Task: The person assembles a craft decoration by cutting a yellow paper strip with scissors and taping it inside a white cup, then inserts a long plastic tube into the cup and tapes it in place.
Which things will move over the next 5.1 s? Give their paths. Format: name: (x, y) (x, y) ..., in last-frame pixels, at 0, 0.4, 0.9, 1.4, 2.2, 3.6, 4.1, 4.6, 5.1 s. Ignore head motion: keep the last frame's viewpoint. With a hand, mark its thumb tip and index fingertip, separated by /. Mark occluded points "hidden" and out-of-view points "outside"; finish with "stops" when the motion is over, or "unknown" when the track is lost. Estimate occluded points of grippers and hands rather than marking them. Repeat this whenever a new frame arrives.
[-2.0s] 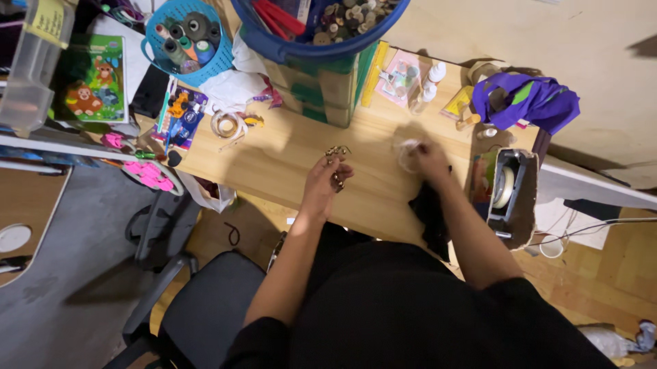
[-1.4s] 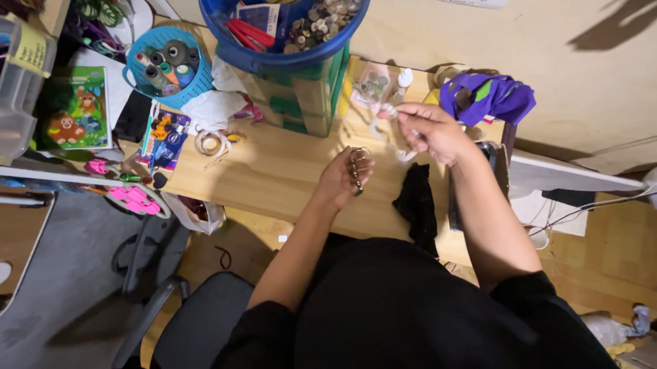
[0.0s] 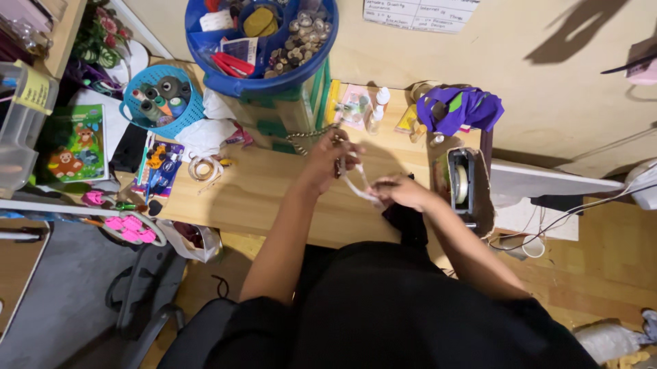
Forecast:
gold bead string: (323, 136) (353, 176) (369, 157) (349, 169) (289, 158) (330, 161) (349, 171) (358, 140) (377, 146)
white bead string: (356, 184) (358, 181) (369, 172) (355, 188) (357, 190) (352, 171) (345, 168) (359, 153) (365, 137)
left hand: (348, 146)/(345, 140) (365, 153)/(365, 149) (334, 147)/(339, 161) (349, 158)/(358, 165) (293, 163)/(284, 173) (341, 177)/(344, 173) (354, 191)/(351, 179) (352, 175)/(337, 147) (365, 177)/(361, 177)
right hand: (374, 197)/(367, 194) (366, 176)/(355, 162) (413, 158)/(403, 167) (375, 178)/(365, 167) (386, 176)/(388, 173) (347, 167)/(344, 158) (346, 170)/(345, 165) (354, 143)/(357, 140) (385, 121)/(375, 106)

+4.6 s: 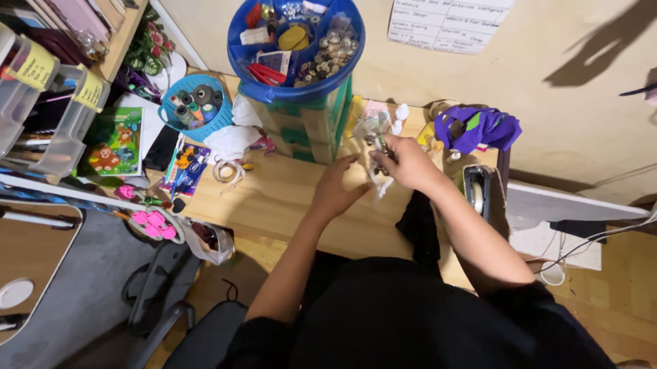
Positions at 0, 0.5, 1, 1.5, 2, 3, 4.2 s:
gold bead string: (378, 152) (395, 158) (375, 179) (388, 186) (363, 182) (336, 181) (298, 151)
white bead string: (378, 164) (385, 150) (384, 181) (392, 182) (368, 179) (346, 168) (294, 152)
small plastic drawer with green handle: (302, 154) (302, 154) (302, 154) (302, 154) (302, 154) (305, 171) (269, 167)
left hand: (370, 186)/(357, 158) (382, 188)/(378, 188) (366, 187)/(363, 178) (392, 194)/(392, 177) (329, 169)/(325, 161) (303, 192)/(307, 194) (266, 201)/(273, 189)
right hand: (374, 154)/(377, 152) (405, 135)/(397, 121) (407, 170)/(410, 159) (373, 190)/(369, 170) (360, 183)/(357, 177) (343, 156)/(344, 155) (286, 159)/(287, 154)

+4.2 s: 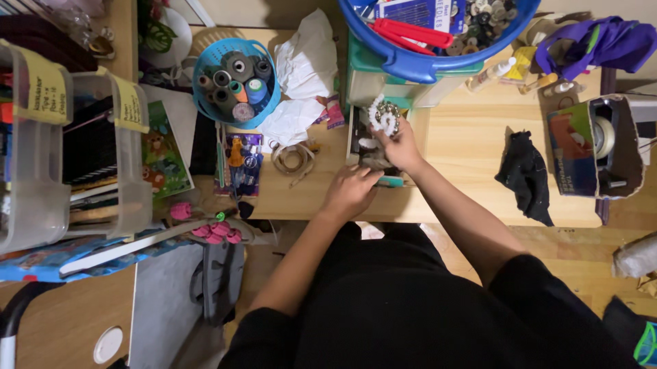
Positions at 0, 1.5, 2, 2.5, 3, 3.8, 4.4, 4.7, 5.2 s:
gold bead string: (388, 115) hidden hidden hidden (371, 142) stops
white bead string: (383, 118) hidden hidden hidden (366, 142) stops
thin white tape roll: (293, 159) (285, 151) (294, 159) (293, 151) (292, 154) (287, 118) (341, 131) (354, 121) (352, 124)
left hand: (376, 188)/(380, 172) (294, 156)/(289, 154) (308, 167)/(304, 160) (310, 169)/(305, 167) (307, 162)/(293, 132) (291, 125)/(318, 132) (338, 132)/(361, 107) (364, 145)/(372, 139) (359, 143)/(366, 135)
right hand: (374, 128)/(375, 122) (363, 137)/(360, 135) (363, 138)/(360, 137) (351, 141)/(345, 135) (313, 170)/(309, 161) (335, 146)/(330, 127) (365, 152)/(364, 137) (381, 154)/(389, 138) (381, 147)/(382, 134)

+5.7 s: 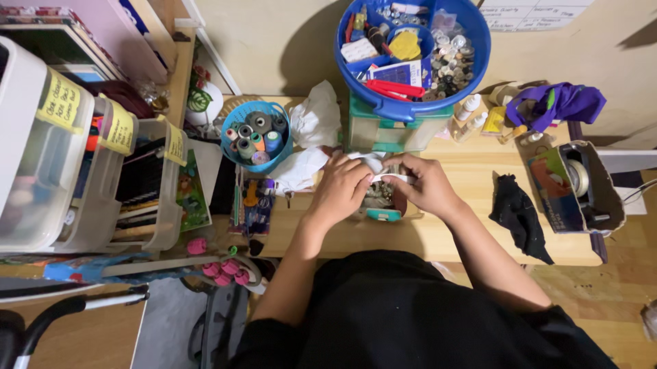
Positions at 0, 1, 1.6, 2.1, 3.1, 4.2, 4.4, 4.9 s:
thin white tape roll: (364, 167) (337, 147) (345, 162) (330, 153) (466, 188) (434, 182) (401, 188) (397, 171)
short white tape strip: hidden hidden hidden (407, 156) hidden hidden hidden (444, 210)
left hand: (373, 176)/(375, 170) (345, 173)/(351, 160) (355, 176)/(355, 175) (323, 159)/(326, 161) (436, 182)/(441, 184) (399, 180)/(404, 185) (373, 180)/(379, 188) (303, 195)/(302, 187)
right hand: (386, 182)/(385, 174) (376, 174)/(379, 169) (365, 177)/(365, 173) (408, 161)/(410, 151) (456, 223)/(483, 154) (450, 212)/(451, 151) (425, 191)/(413, 174) (418, 169)/(409, 154)

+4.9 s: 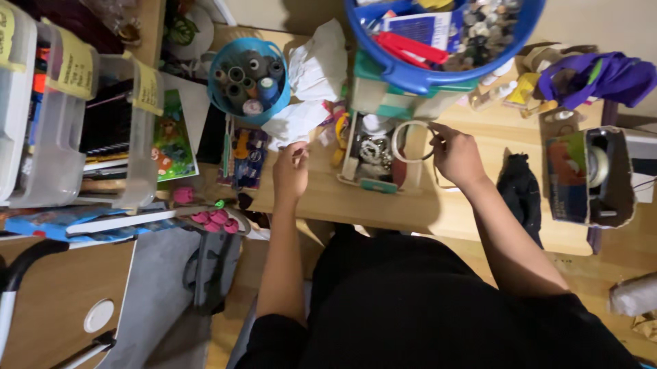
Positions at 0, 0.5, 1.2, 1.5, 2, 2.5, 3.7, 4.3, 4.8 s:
thin white tape roll: (413, 141) (393, 150) hidden hidden hidden hidden (372, 179) stops
yellow paper strip: (340, 135) (338, 137) (329, 126) (324, 127) (334, 137) (299, 176) (345, 285) (314, 326) (260, 320)
left hand: (306, 153)/(307, 144) (336, 160)/(337, 150) (331, 152)/(334, 143) (335, 171)/(347, 164) (323, 143)/(331, 149) (310, 173)/(302, 171) (337, 279)/(335, 286) (313, 329)/(311, 334) (268, 303)/(271, 309)
right hand: (436, 142)/(430, 124) (405, 142)/(399, 127) (346, 156)/(342, 144) (358, 150)/(351, 137) (350, 147)/(341, 140) (319, 162)/(313, 146) (356, 262)/(357, 258) (327, 301)/(327, 295) (296, 250)/(290, 243)

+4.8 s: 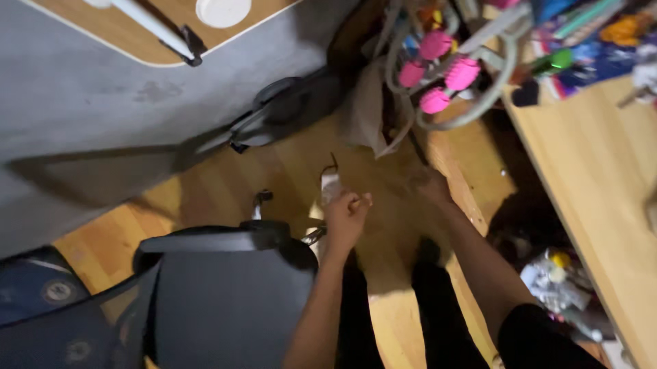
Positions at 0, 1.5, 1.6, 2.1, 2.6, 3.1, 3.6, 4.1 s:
yellow paper strip: (356, 205) (376, 188) (374, 192) (365, 214) (411, 247) (577, 346) outside outside
white cup holding tools: hidden hidden hidden (449, 149) (446, 258) (571, 361) outside outside
black-handled scissors: hidden hidden hidden hidden (477, 247) (618, 349) outside outside
left hand: (368, 196)/(360, 203) (386, 184)/(384, 181) (384, 186)/(382, 186) (376, 207)/(375, 209) (413, 243)/(403, 251) (576, 342)/(563, 334) outside outside
right hand: (409, 178)/(410, 164) (505, 121)/(502, 116) (497, 126)/(496, 122) (449, 166)/(455, 164) (460, 291)/(476, 278) outside outside outside

